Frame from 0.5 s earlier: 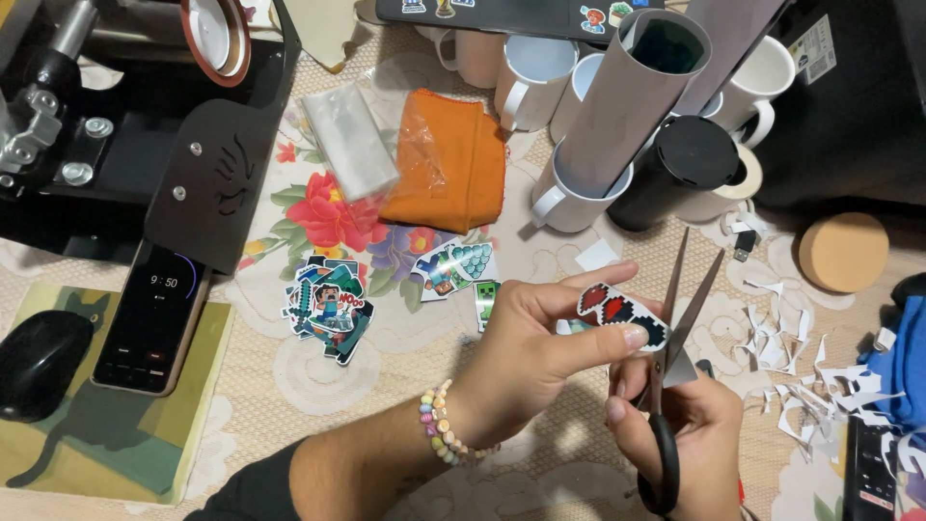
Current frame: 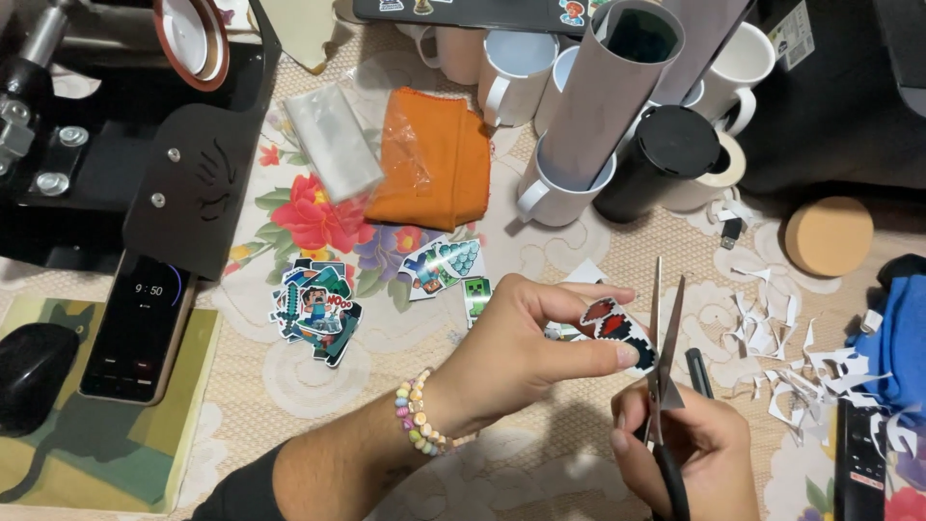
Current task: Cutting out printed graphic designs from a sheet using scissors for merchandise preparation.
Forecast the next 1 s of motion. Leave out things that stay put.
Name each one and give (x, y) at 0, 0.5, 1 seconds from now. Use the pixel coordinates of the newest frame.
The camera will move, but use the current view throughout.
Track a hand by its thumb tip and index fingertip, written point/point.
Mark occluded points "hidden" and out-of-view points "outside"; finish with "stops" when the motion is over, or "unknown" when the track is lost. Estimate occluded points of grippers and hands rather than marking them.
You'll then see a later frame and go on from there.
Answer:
black-handled scissors: (655, 394) (667, 413) (683, 437)
red and black pixel hearts sticker: (618, 334) (638, 355) (671, 377)
left hand: (630, 356)/(626, 351) (651, 379)/(626, 387) (685, 402)/(643, 406)
right hand: (609, 433)/(628, 438) (622, 455)/(644, 467) (647, 489)/(672, 501)

